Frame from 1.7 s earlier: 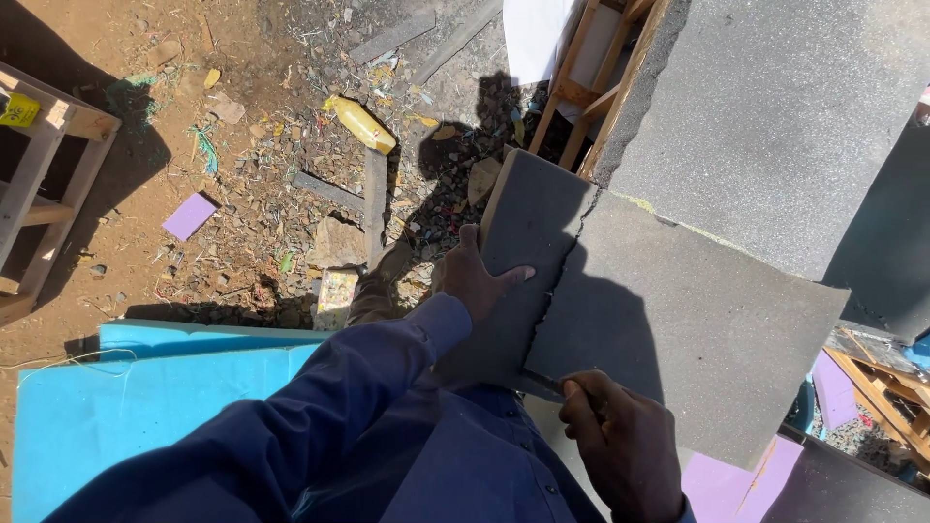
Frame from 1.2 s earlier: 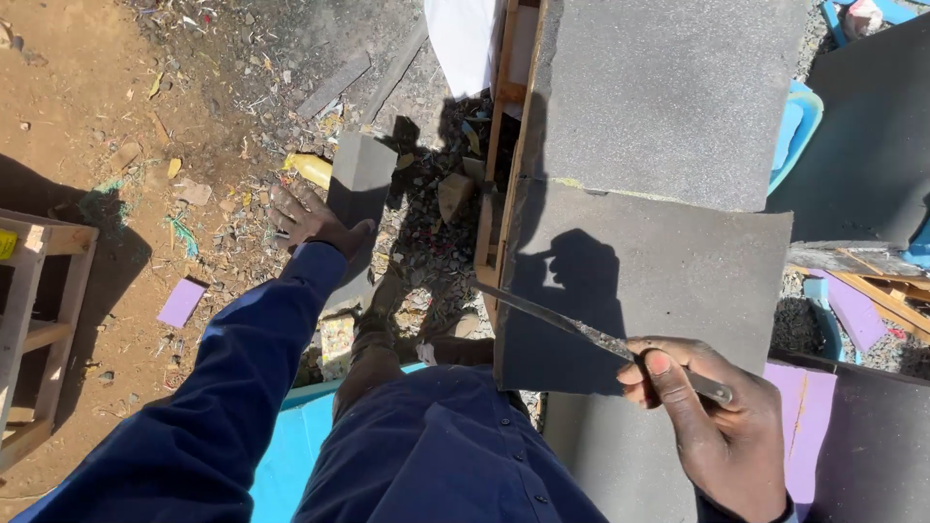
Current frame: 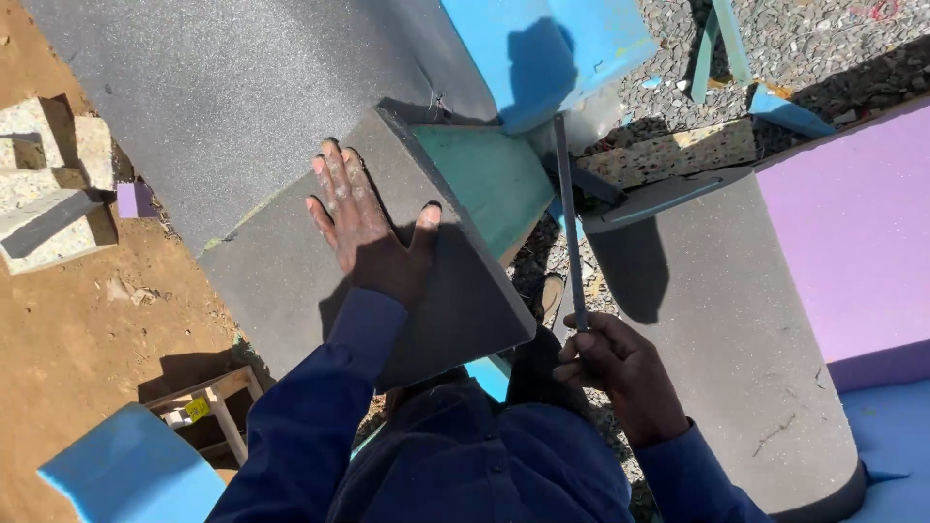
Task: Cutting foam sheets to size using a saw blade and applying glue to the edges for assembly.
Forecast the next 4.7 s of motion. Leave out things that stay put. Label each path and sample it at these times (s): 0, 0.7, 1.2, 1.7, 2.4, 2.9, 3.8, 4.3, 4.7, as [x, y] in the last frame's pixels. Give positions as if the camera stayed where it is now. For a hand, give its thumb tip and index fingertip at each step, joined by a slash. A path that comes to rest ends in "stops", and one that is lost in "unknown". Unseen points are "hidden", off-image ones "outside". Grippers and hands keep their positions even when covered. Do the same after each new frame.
metal saw blade: [570, 225] [528, 370] [508, 379] [483, 354] [460, 313] [423, 285] [376, 191] [341, 173] [294, 144]
narrow grey foam strip: hidden hidden hidden [506, 327] [500, 293] [498, 288] [484, 252] [485, 235] [474, 206]
left hand: [433, 210]/[346, 153] [519, 308]/[512, 244] [508, 338]/[495, 287] [514, 336]/[500, 290] [470, 262]/[457, 204] [476, 261]/[466, 206] [428, 183]/[448, 156] [409, 151]/[441, 123] [421, 152]/[431, 132]
right hand: [581, 337]/[567, 324] [542, 390]/[528, 351] [525, 419]/[514, 374] [493, 393]/[492, 353] [462, 320]/[470, 291] [429, 312]/[437, 276] [373, 197]/[392, 184] [347, 159]/[360, 157] [289, 145]/[300, 150]

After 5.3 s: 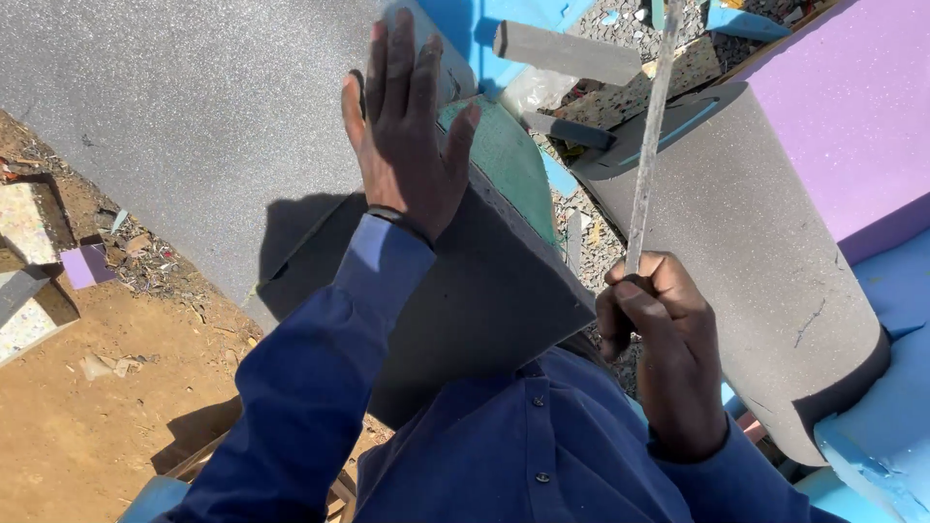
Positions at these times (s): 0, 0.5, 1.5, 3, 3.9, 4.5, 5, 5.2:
metal saw blade: [652, 138] [464, 115] [347, 322] [388, 375] [386, 401] [441, 380] [478, 403] [482, 354]
narrow grey foam strip: hidden hidden hidden hidden [445, 333] [454, 315] [462, 280] [461, 267]
left hand: [480, 107]/[435, 33] [488, 185]/[424, 135] [403, 339]/[338, 372] [397, 427]/[423, 387] [399, 402]/[422, 372] [401, 403]/[418, 398] [458, 306]/[463, 292] [454, 282]/[457, 275]
right hand: [626, 287]/[608, 289] [512, 218]/[512, 231] [459, 316]/[444, 285] [383, 380]/[385, 375] [346, 412]/[354, 395] [433, 385]/[432, 370] [457, 397]/[469, 394] [476, 357]/[474, 343]

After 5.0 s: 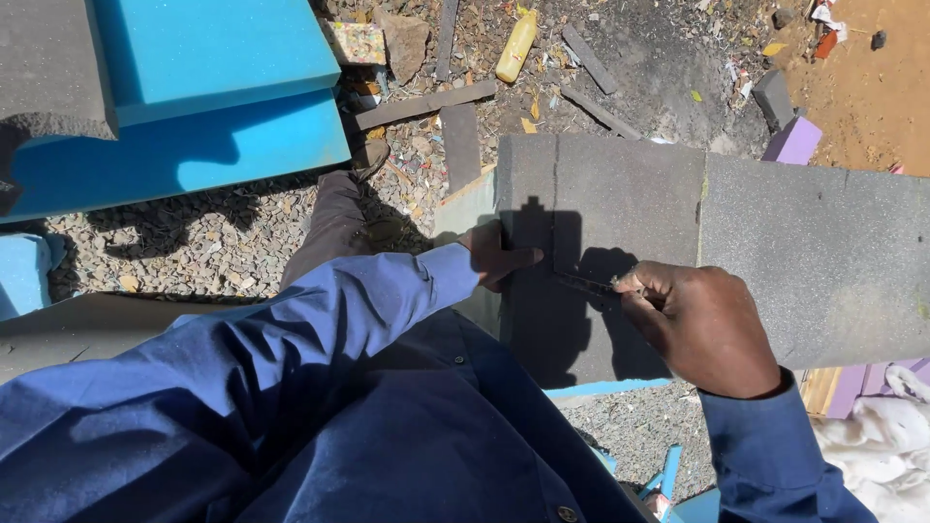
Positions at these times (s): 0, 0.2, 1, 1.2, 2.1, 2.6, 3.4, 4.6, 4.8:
metal saw blade: [590, 286] [564, 282] [579, 378] [548, 363] [755, 485] [627, 222] [612, 229] outside outside
narrow grey foam strip: [526, 247] [523, 245] [512, 246] [498, 250] [229, 5] outside stops
left hand: [543, 249]/[518, 240] [544, 252]/[523, 240] [531, 248]/[515, 241] [522, 255]/[482, 203] [479, 85]/[419, 26] [641, 212]/[640, 130] [651, 194]/[640, 120] [668, 12]/[642, 28] outside
right hand: [631, 296]/[637, 315] [579, 286]/[574, 284] [603, 400]/[598, 394] [566, 370]/[546, 356] outside [611, 283]/[612, 307] [603, 298]/[609, 311] unknown

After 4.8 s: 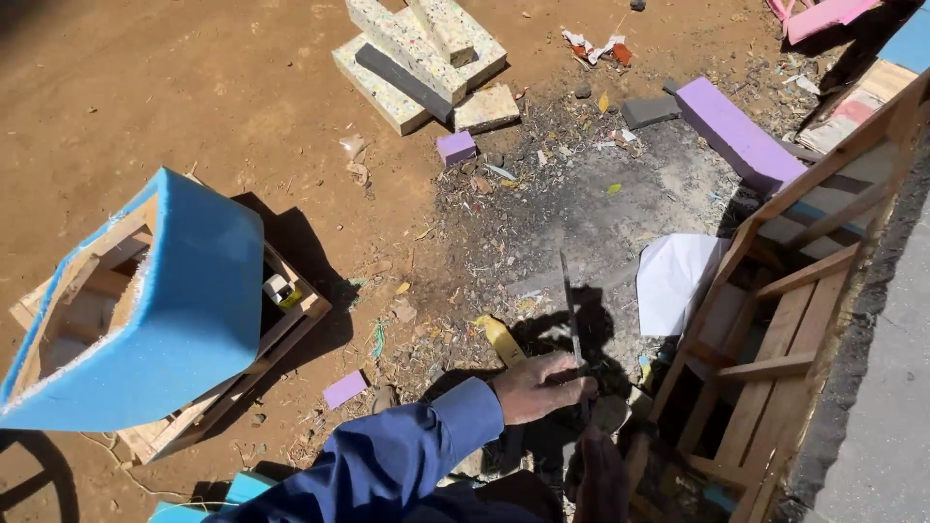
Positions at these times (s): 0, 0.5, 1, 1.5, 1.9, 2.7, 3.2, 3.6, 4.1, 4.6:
metal saw blade: [573, 327] [436, 208] [584, 222] [651, 244] [572, 272] [555, 234] [566, 84] outside outside outside
yellow glue bottle: [503, 341] [503, 341] [503, 341] [503, 341] [503, 341] [537, 288] [603, 110] outside outside outside
left hand: [582, 385]/[571, 356] [426, 242]/[439, 263] [561, 233]/[555, 241] [626, 253]/[620, 259] [554, 271]/[546, 280] [532, 237]/[532, 244] [553, 102]/[545, 107] [574, 13]/[569, 11] outside outside
right hand: [584, 452]/[589, 431] [495, 330]/[496, 339] [573, 307]/[567, 320] [626, 262]/[605, 264] [514, 327]/[500, 337] [550, 288]/[537, 288] [630, 101]/[604, 119] outside outside outside

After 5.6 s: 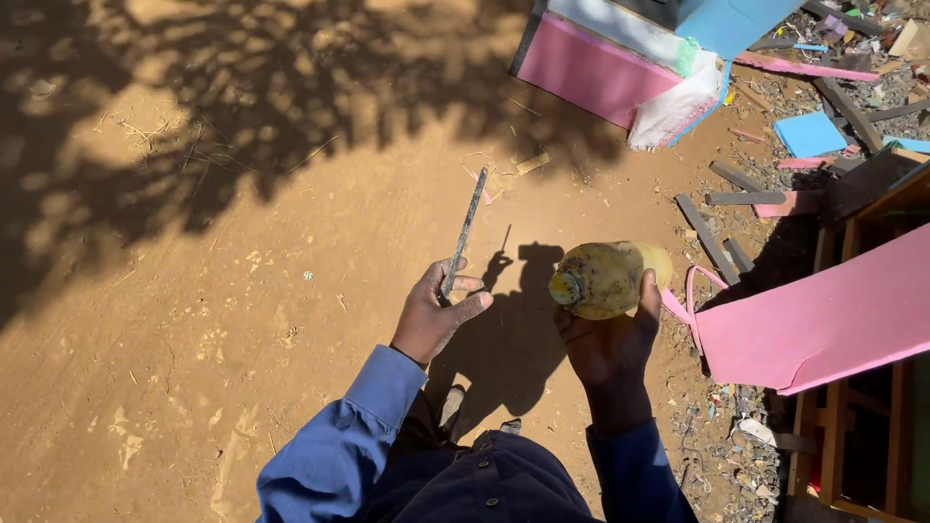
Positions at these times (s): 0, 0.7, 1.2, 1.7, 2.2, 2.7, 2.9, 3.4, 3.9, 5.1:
metal saw blade: [465, 232] outside outside outside outside outside outside outside outside outside
yellow glue bottle: [610, 279] outside outside outside outside outside outside outside outside outside
left hand: [488, 297]/[460, 265] outside outside outside outside outside outside outside outside outside
right hand: [656, 269]/[601, 263] outside outside outside outside outside outside outside outside outside

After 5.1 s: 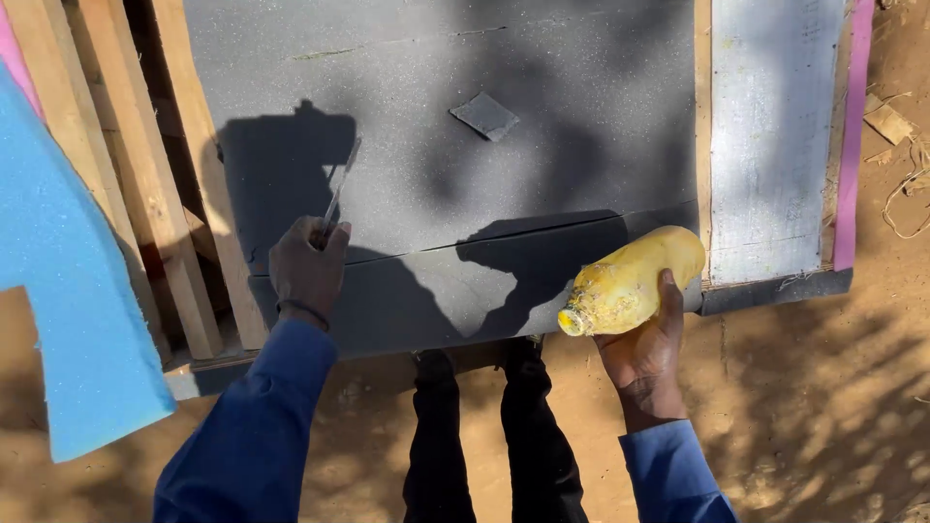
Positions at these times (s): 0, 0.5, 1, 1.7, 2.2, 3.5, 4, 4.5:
metal saw blade: [340, 186] [403, 144] stops
yellow glue bottle: [634, 280] [682, 277] [744, 249] [631, 217] [601, 195] [648, 263] [664, 219] [589, 186]
left hand: [337, 222]/[332, 232] [537, 284]/[521, 220] [535, 277]/[543, 252] [552, 307]/[542, 263] [552, 307]/[537, 272] [552, 292]/[547, 305] [481, 303]/[491, 277] [502, 317]/[498, 276]
right hand: [668, 264]/[627, 254] [712, 272]/[680, 257] [703, 262]/[735, 230] [561, 241]/[631, 206] [546, 221]/[595, 195] [659, 268]/[648, 241] [631, 228]/[667, 208] [528, 216]/[587, 187]

